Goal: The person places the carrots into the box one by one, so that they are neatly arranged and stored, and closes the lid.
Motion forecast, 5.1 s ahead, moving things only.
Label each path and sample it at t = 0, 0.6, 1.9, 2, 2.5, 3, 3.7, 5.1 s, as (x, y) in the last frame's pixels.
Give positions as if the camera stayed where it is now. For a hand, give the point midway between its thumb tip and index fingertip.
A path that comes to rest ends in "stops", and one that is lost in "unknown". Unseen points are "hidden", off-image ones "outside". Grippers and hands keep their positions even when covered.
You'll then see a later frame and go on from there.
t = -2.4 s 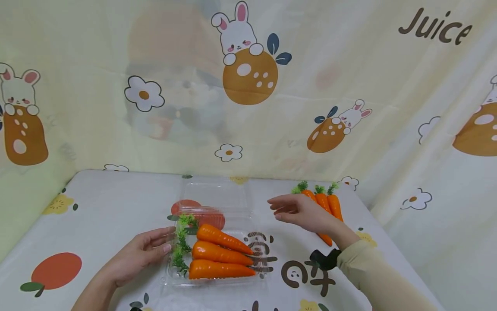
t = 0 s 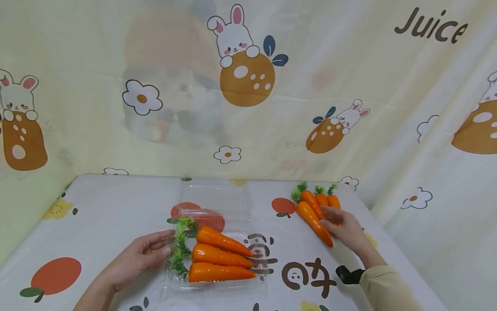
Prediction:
orange toy carrot: (313, 221) (313, 221) (308, 223) (308, 223) (312, 221) (313, 216) (304, 209) (261, 211)
right hand: (325, 213) (322, 217) (316, 220) (316, 220) (320, 219) (322, 215) (313, 208) (276, 210)

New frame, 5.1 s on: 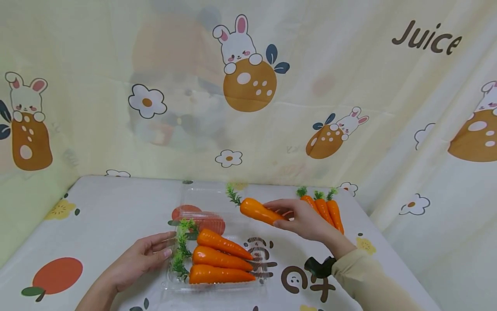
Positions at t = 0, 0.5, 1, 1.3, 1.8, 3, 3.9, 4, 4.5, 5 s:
orange toy carrot: (262, 213) (247, 221) (235, 227) (230, 228) (224, 228) stops
right hand: (277, 214) (262, 219) (250, 225) (246, 227) (241, 226) (238, 228) (241, 226) (242, 226) (253, 218) (280, 211)

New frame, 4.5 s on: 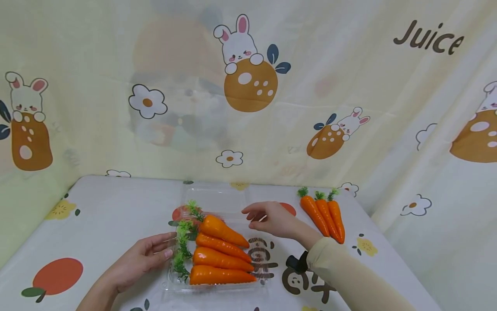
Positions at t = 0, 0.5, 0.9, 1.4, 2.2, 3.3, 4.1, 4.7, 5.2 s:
right hand: (254, 219) (281, 211) (300, 208) (320, 206) (340, 203) (328, 211) (326, 213) (320, 214) (315, 218)

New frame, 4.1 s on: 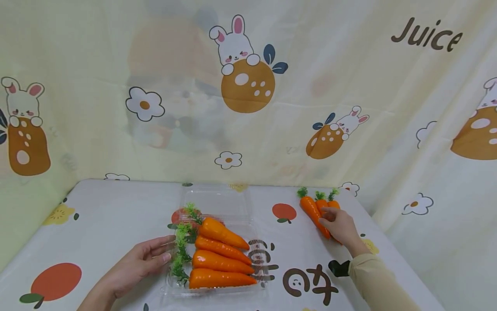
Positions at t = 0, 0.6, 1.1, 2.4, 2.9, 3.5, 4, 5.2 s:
orange toy carrot: (315, 215) (309, 216) (304, 216) (309, 218) (311, 214) (306, 212) (294, 212) (254, 223)
right hand: (326, 214) (321, 214) (315, 218) (319, 217) (319, 214) (313, 211) (301, 209) (269, 221)

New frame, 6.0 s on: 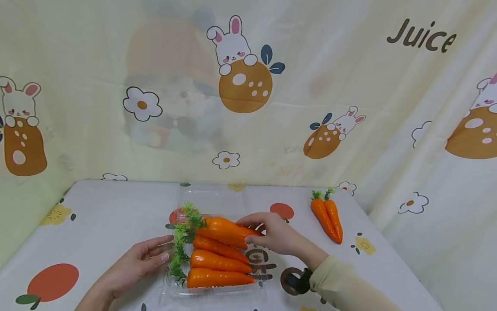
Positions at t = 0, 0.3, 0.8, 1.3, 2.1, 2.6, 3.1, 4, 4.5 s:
orange toy carrot: (229, 232) (224, 234) (218, 243) (216, 246) stops
right hand: (248, 230) (243, 233) (237, 240) (235, 243) (236, 246) (239, 246) (239, 246) (240, 245) (248, 234)

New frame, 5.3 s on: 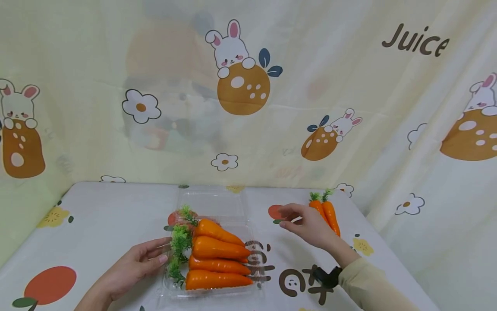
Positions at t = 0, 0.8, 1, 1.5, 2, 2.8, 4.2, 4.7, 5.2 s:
right hand: (286, 217) (325, 206) (330, 206) (339, 209) (341, 214) (339, 219) (344, 222) (348, 220) (344, 212)

